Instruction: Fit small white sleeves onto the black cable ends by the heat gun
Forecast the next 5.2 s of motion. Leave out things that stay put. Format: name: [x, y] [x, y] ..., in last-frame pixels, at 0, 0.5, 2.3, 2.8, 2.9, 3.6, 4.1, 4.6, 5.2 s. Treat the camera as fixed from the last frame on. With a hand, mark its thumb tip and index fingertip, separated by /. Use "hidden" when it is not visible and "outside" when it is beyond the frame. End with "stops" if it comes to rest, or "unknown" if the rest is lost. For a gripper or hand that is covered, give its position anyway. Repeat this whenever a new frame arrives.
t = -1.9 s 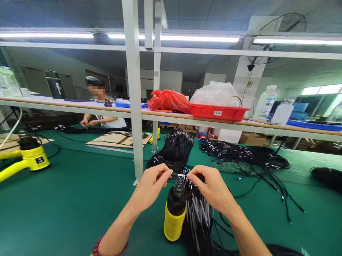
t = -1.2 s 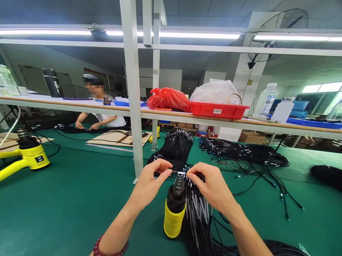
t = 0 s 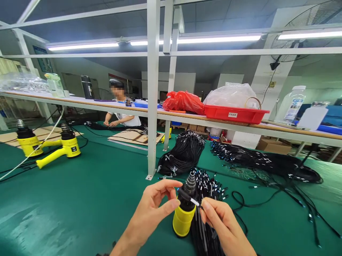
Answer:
black cable with white sleeve: [194, 202] [192, 215] [184, 212] [184, 215] [184, 215] [229, 186] hidden hidden hidden
black cable with white sleeve: hidden hidden hidden hidden hidden hidden outside outside [193, 202]
left hand: [180, 199]/[181, 186] [183, 204]/[185, 200] [174, 203]/[173, 198] [172, 206]/[168, 191] [172, 206]/[168, 191] [144, 212]/[145, 207] outside [114, 251]/[115, 253] [188, 197]/[189, 204]
right hand: [206, 205]/[200, 220] [201, 218]/[203, 242] unknown

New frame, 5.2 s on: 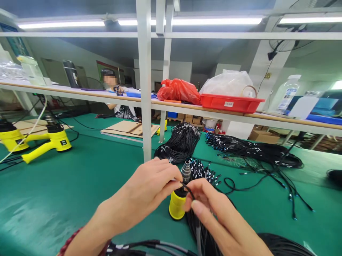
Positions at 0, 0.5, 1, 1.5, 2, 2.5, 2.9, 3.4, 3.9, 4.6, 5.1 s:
black cable with white sleeve: [187, 188] [188, 164] [188, 160] stops
left hand: [181, 184]/[183, 191] [178, 167]/[174, 173] [180, 155]/[174, 170] [182, 156]/[176, 165] [181, 157]/[177, 161] [182, 157]/[179, 164] [180, 152]/[177, 165] [179, 152]/[175, 166] [181, 155]/[180, 158] [181, 158]/[184, 159] [181, 156]/[180, 162]
right hand: [199, 201]/[188, 194] [197, 163]/[202, 171] [193, 160]/[201, 166] [194, 159]/[200, 164] [195, 158]/[195, 166] [196, 160]/[194, 164] [196, 160]/[194, 169] [195, 161]/[194, 168] [195, 159]/[195, 166] [197, 160]/[197, 167] [198, 158]/[199, 170]

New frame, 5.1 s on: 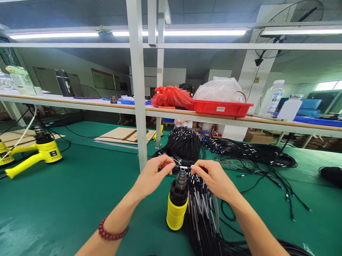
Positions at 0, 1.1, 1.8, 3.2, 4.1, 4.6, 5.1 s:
black cable with white sleeve: hidden hidden hidden outside [154, 227] [163, 219] [186, 196]
black cable with white sleeve: hidden hidden hidden hidden [146, 211] [120, 251] [120, 251]
left hand: [176, 164]/[175, 170] [177, 166]/[178, 166] [175, 163]/[171, 172] outside [154, 208]/[146, 217] [134, 198]/[135, 207] [168, 190]/[159, 211]
right hand: [193, 165]/[194, 177] [191, 166]/[193, 173] [190, 166]/[192, 177] [220, 208]/[220, 201] [183, 228]/[178, 215] [170, 222]/[173, 232] [192, 197]/[200, 210]

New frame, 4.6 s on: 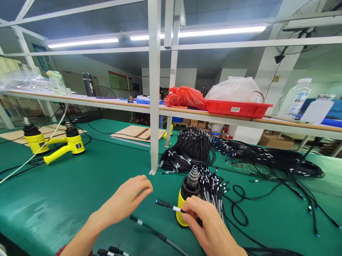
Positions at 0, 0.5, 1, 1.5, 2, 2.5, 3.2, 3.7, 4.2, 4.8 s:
black cable with white sleeve: [177, 209] [202, 189] [203, 174] [197, 167] [197, 163] stops
left hand: [151, 188]/[151, 196] [185, 182]/[176, 200] [193, 168]/[184, 183] [189, 160]/[182, 174] [192, 159]/[185, 167] [191, 161]/[187, 164] [190, 158]/[186, 164] [189, 156]/[184, 168] [188, 157]/[183, 167] [186, 153]/[178, 168]
right hand: [184, 213]/[187, 222] [207, 190]/[215, 203] [213, 174]/[216, 182] [202, 167]/[209, 172] [202, 164]/[208, 168] [203, 164]/[203, 170] [204, 165]/[201, 170] [205, 166]/[202, 170] [204, 165]/[205, 173] [202, 165]/[204, 176]

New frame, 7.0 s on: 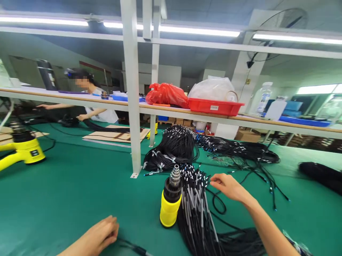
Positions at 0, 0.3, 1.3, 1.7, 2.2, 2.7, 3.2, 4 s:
black cable with white sleeve: [120, 240] [146, 202] [176, 165] stops
left hand: [117, 234]/[113, 242] [141, 204]/[139, 206] [168, 160]/[162, 172] [169, 161]/[164, 168] [169, 157]/[164, 171] [171, 160]/[166, 167] [170, 158]/[164, 172] [168, 154]/[159, 170]
right hand: [211, 182]/[210, 184] [192, 198]/[181, 188] [183, 165]/[189, 169] [182, 164]/[188, 168] [184, 165]/[186, 171] [185, 166]/[185, 172] [184, 166]/[185, 171] [184, 165]/[184, 175]

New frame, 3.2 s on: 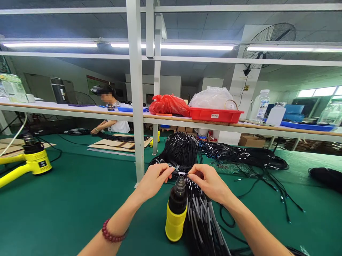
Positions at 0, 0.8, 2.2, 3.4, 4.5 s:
left hand: [175, 167]/[169, 181] [173, 163]/[165, 180] [174, 162]/[167, 178] [176, 168]/[173, 177] outside
right hand: [189, 174]/[190, 180] [189, 174]/[190, 184] [188, 179]/[187, 187] [191, 175]/[191, 182] unknown

